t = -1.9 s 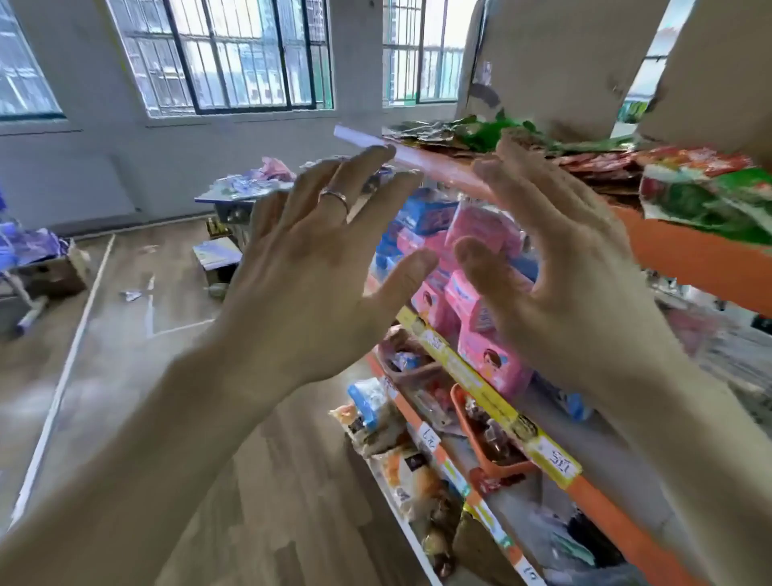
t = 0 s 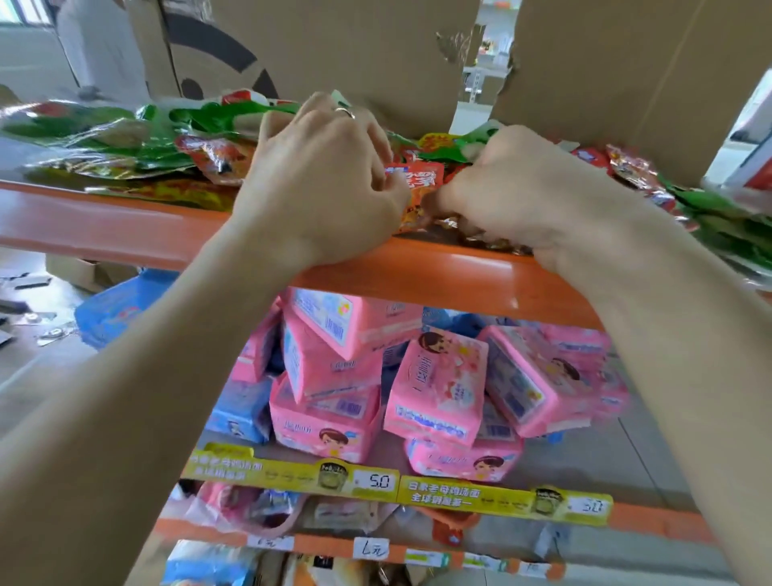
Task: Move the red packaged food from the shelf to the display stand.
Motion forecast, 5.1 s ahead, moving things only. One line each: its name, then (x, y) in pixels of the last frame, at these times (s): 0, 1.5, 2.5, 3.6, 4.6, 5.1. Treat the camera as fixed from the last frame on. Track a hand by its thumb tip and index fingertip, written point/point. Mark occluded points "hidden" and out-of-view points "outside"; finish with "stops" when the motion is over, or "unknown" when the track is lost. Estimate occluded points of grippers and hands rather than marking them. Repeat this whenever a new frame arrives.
red konjac snack packet: (416, 193) outside outside outside outside outside
left hand: (403, 161)/(381, 193) outside outside outside (770, 172)/(739, 188) outside
right hand: (427, 196)/(451, 202) outside outside outside outside outside

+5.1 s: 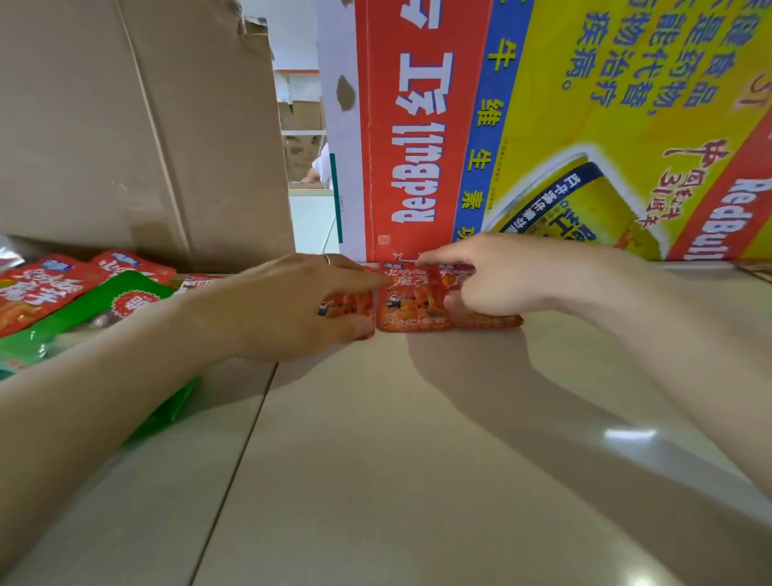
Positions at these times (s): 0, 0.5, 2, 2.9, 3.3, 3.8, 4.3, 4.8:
red konjac snack packet: (349, 304) (359, 309) (372, 296) (352, 298) (343, 299) stops
left hand: (377, 313)/(389, 281) (400, 311)/(415, 295) (401, 307)/(422, 287) (422, 238)/(365, 130) (71, 499)/(50, 253) unknown
right hand: (450, 288)/(408, 251) (467, 301)/(440, 252) (487, 279)/(449, 252) (445, 238)/(464, 31) unknown

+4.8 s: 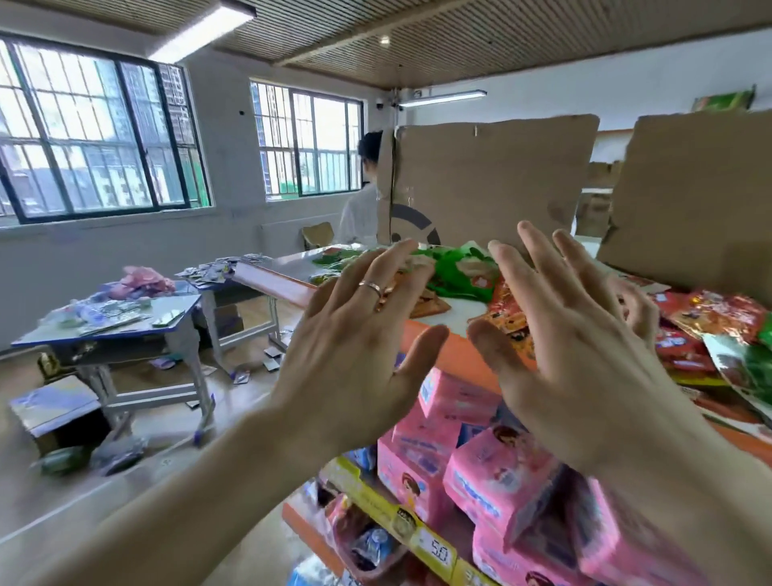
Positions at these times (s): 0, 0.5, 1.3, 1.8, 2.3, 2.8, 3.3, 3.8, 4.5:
red konjac snack packet: (422, 302) (422, 302) (422, 302) (423, 297) (415, 300) (397, 273) (387, 270) (469, 288) outside
left hand: (439, 326)/(424, 266) (410, 274)/(405, 238) (341, 255)/(360, 234) (348, 268)/(365, 251) (343, 262)/(354, 246) (318, 229)/(334, 244) (309, 211)/(319, 223) (379, 215)/(369, 235) unknown
right hand: (477, 317)/(493, 225) (438, 268)/(459, 215) (351, 256)/(387, 225) (360, 274)/(394, 260) (372, 273)/(379, 268) (363, 250)/(355, 236) (341, 266)/(335, 273) (390, 292)/(397, 296) unknown

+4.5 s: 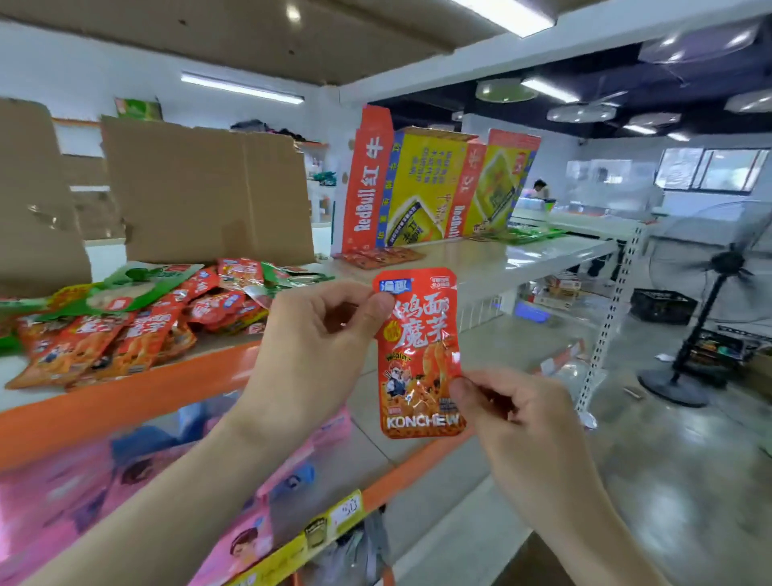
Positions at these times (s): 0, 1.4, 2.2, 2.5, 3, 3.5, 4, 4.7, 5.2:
red konjac snack packet: (419, 353) (633, 298) (477, 245) (407, 213) (353, 249) (362, 275) stops
left hand: (391, 295)/(403, 312) (628, 253)/(633, 264) (479, 215)/(481, 228) (414, 186)/(417, 195) (341, 222)/(349, 235) (345, 251)/(351, 257) (351, 248)/(351, 255) (346, 246)/(342, 263) (346, 253)/(343, 264)
right hand: (442, 382)/(431, 392) (655, 306)/(646, 305) (499, 249)/(508, 251) (442, 218)/(443, 231) (386, 244)/(395, 246) (385, 257)/(395, 250) stops

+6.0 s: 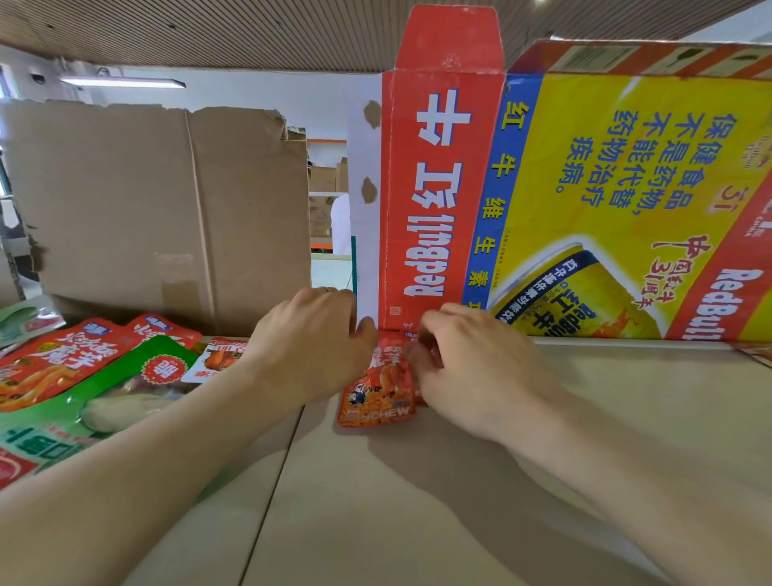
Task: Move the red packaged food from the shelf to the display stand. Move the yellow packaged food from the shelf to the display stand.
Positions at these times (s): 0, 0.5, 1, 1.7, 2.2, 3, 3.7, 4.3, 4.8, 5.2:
left hand: (367, 310)/(345, 331) (409, 304)/(407, 240) (357, 253)/(351, 167) unknown
right hand: (405, 338)/(423, 341) (429, 299)/(441, 238) (410, 279)/(427, 171) unknown

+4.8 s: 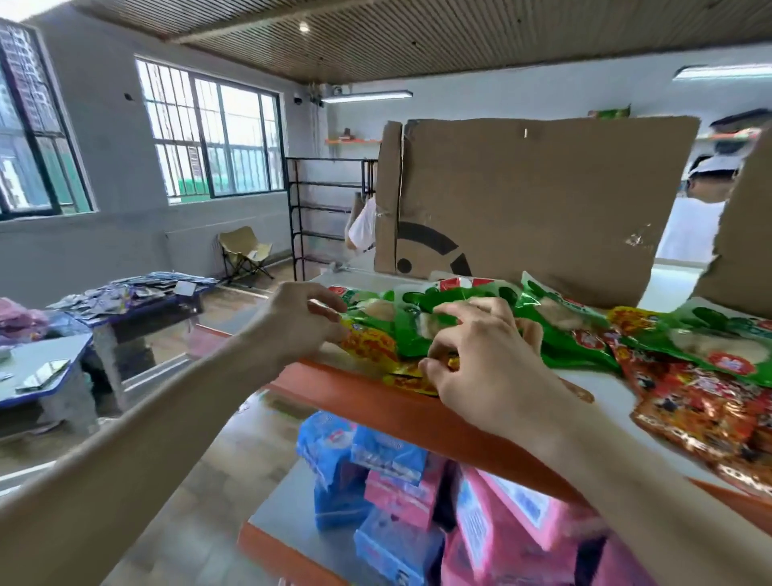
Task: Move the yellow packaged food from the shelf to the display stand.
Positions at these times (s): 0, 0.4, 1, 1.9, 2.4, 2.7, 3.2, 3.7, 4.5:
yellow tofu snack packet: (364, 340) (364, 284) (624, 359) hidden hidden hidden hidden hidden outside
left hand: (347, 338)/(345, 317) (333, 246)/(328, 223) (619, 301)/(614, 318) unknown
right hand: (416, 357)/(422, 362) (399, 322)/(410, 289) (654, 396)/(650, 430) unknown

